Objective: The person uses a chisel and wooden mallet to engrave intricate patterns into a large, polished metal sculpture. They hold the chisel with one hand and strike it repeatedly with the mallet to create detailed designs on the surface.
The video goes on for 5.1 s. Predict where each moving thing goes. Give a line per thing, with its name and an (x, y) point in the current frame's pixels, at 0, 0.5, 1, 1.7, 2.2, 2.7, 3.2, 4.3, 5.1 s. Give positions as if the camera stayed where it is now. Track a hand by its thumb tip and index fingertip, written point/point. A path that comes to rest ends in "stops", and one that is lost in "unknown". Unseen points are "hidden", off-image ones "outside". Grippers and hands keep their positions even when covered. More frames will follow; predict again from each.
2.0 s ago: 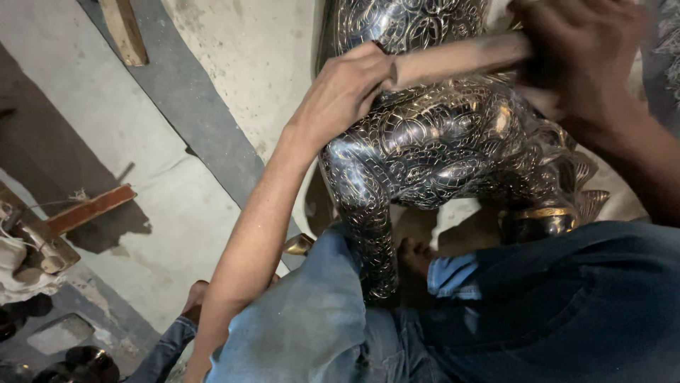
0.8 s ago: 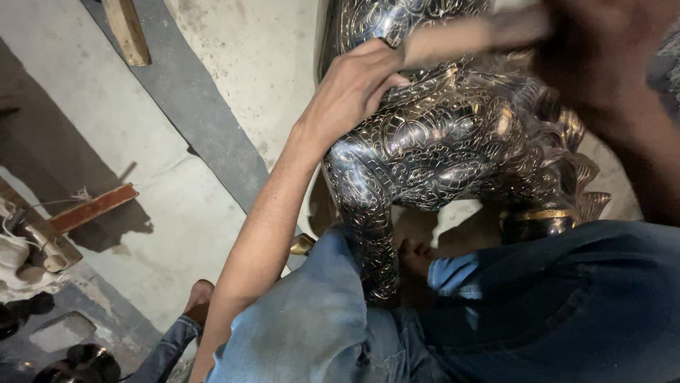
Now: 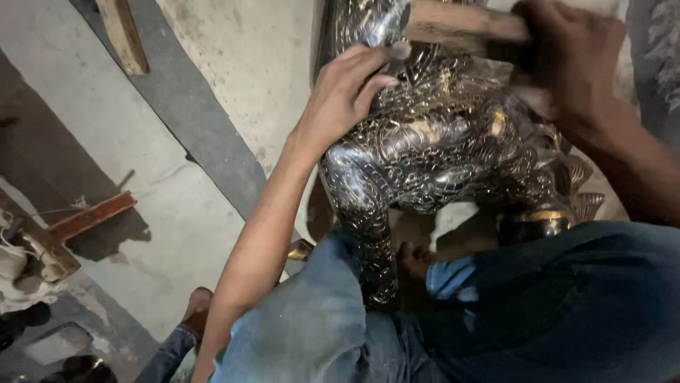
wooden mallet stick: (497, 32) (512, 41) (500, 38) (521, 39) (473, 57) (472, 47) (508, 27) (457, 54) (524, 28)
small metal chisel: (395, 55) (407, 78) (407, 74) (402, 71) (403, 74) (404, 77) (405, 80) hidden (403, 80)
left hand: (396, 80)/(401, 48) (393, 90)/(403, 65) (393, 88)/(402, 62) (393, 92)/(395, 62) (380, 97)/(382, 86) (392, 90)/(392, 79) (389, 93)/(395, 76) (392, 92)/(392, 80) (393, 91)/(398, 71)
right hand: (514, 47)/(526, 21) (483, 71)/(487, 40) (502, 47)/(512, 18) (487, 48)/(499, 26) (485, 52)/(490, 27) (482, 53)/(498, 51) (481, 51)/(492, 34) (485, 70)/(487, 39) (494, 49)/(501, 6)

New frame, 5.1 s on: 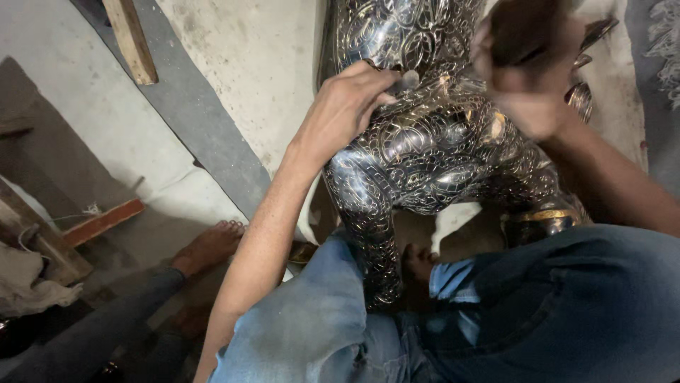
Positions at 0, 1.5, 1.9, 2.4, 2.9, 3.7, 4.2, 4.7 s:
wooden mallet stick: (521, 30) (462, 65) (481, 51) (466, 50) (488, 47) (469, 66) (455, 68) (470, 64)
left hand: (394, 94)/(399, 74) (375, 102)/(373, 100) (389, 99)/(398, 80) (393, 97)/(402, 83) (388, 100)/(396, 84) (371, 109)/(391, 90) (373, 104)/(367, 110) (375, 109)/(394, 99)
right hand: (492, 51)/(498, 9) (484, 69)/(495, 41) (487, 86)/(491, 62) (459, 59)/(504, 44) (488, 77)/(501, 23) (492, 81)/(488, 39) (459, 89)/(457, 26) (474, 83)/(480, 37)

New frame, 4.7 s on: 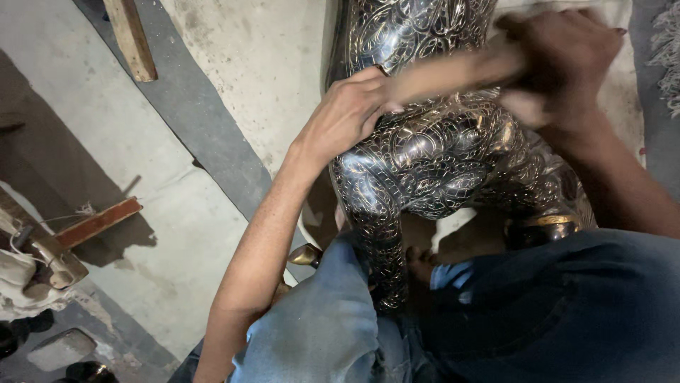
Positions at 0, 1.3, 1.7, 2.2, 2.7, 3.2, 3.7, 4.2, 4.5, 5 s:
wooden mallet stick: (480, 68) (473, 80) (473, 80) (490, 62) (483, 70) (476, 71) (471, 58) (493, 55) (535, 49) (475, 66)
small metal chisel: hidden hidden hidden (403, 99) (397, 100) (392, 91) (385, 81) (419, 85) stops
left hand: (382, 111)/(401, 102) (380, 107)/(392, 99) (372, 112)/(397, 93) (379, 105)/(403, 91) (370, 106)/(400, 93) (370, 111)/(389, 106) (391, 99)/(394, 74) (385, 94)/(414, 75) (387, 92)/(416, 77) (398, 96)/(402, 94)
right hand: (484, 88)/(491, 42) (487, 76)/(498, 58) (497, 82)/(509, 49) (503, 74)/(495, 63) (499, 91)/(510, 48) (484, 86)/(488, 54) (494, 61)/(501, 65) (513, 69)/(518, 25) (561, 44)/(525, 27) (500, 71)/(505, 58)

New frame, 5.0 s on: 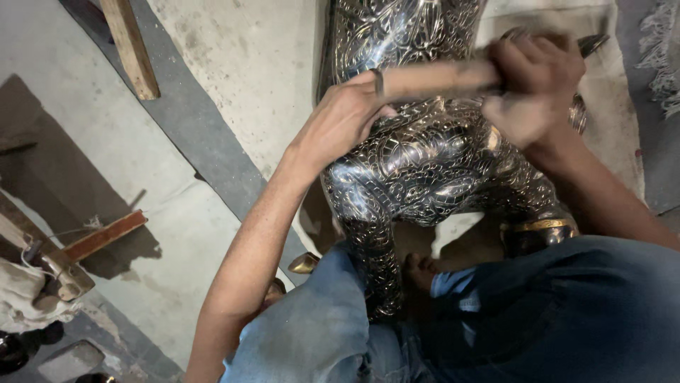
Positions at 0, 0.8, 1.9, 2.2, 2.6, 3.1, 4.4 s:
wooden mallet stick: (462, 77) (512, 58) (525, 47) (462, 86) (515, 57) (459, 82) (532, 52)
left hand: (389, 107)/(393, 105) (377, 107)/(399, 92) (385, 109)/(397, 95) (379, 111)/(393, 106) (379, 105)/(403, 86) (390, 102)/(391, 106) (387, 108)/(401, 91)
right hand: (486, 81)/(491, 68) (484, 73)/(488, 65) (485, 71)/(485, 58) (479, 83)/(472, 65) (487, 69)/(494, 51) (470, 83)/(468, 64) (484, 64)/(490, 64)

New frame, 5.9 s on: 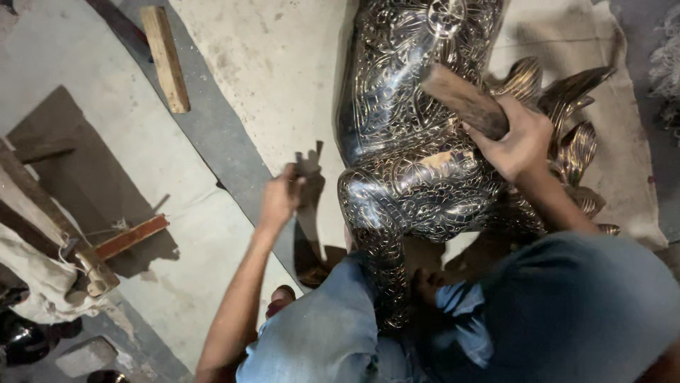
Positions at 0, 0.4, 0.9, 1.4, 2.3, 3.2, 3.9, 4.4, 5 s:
wooden mallet stick: (470, 103) (476, 103) (475, 103) (477, 101) (481, 102) (480, 101) (501, 93) (517, 39) (473, 69)
small metal chisel: (299, 168) (330, 105) (330, 105) (330, 105) (330, 105) (330, 105) (319, 85) (309, 67) (386, 115)
left hand: (303, 173)/(299, 160) (301, 221)/(297, 216) (275, 282)/(275, 284) (272, 283)/(273, 286) (269, 286)/(270, 289) (280, 261)/(280, 265) (344, 89)/(336, 71) (316, 61)/(319, 46) (388, 132)/(385, 110)
right hand: (468, 126)/(488, 107) (479, 122)/(496, 107) (476, 125)/(492, 108) (479, 125)/(497, 109) (481, 123)/(497, 110) (482, 122)/(497, 109) (493, 135)/(505, 94) (487, 120)/(498, 91) (450, 154)/(461, 106)

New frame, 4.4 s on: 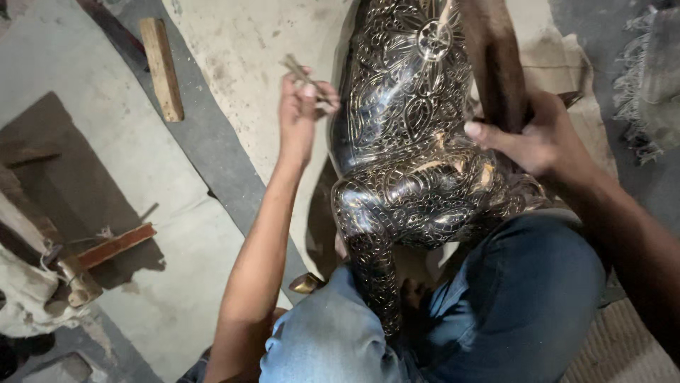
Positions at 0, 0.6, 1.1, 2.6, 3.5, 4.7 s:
wooden mallet stick: (497, 64) (458, 89) (449, 101) (435, 121) (424, 121) (412, 97)
small metal chisel: (306, 82) (378, 129) (387, 130) (386, 141) hidden (375, 133)
left hand: (312, 77)/(315, 63) (379, 145)/(376, 124) (386, 145)/(391, 118) (387, 146)/(394, 125) (381, 147)/(389, 124) (375, 143)/(378, 124)
right hand: (471, 136)/(480, 110) (438, 166)/(447, 122) (476, 141)/(477, 84) (488, 141)/(445, 106) (457, 127)/(435, 94) (453, 126)/(434, 76)

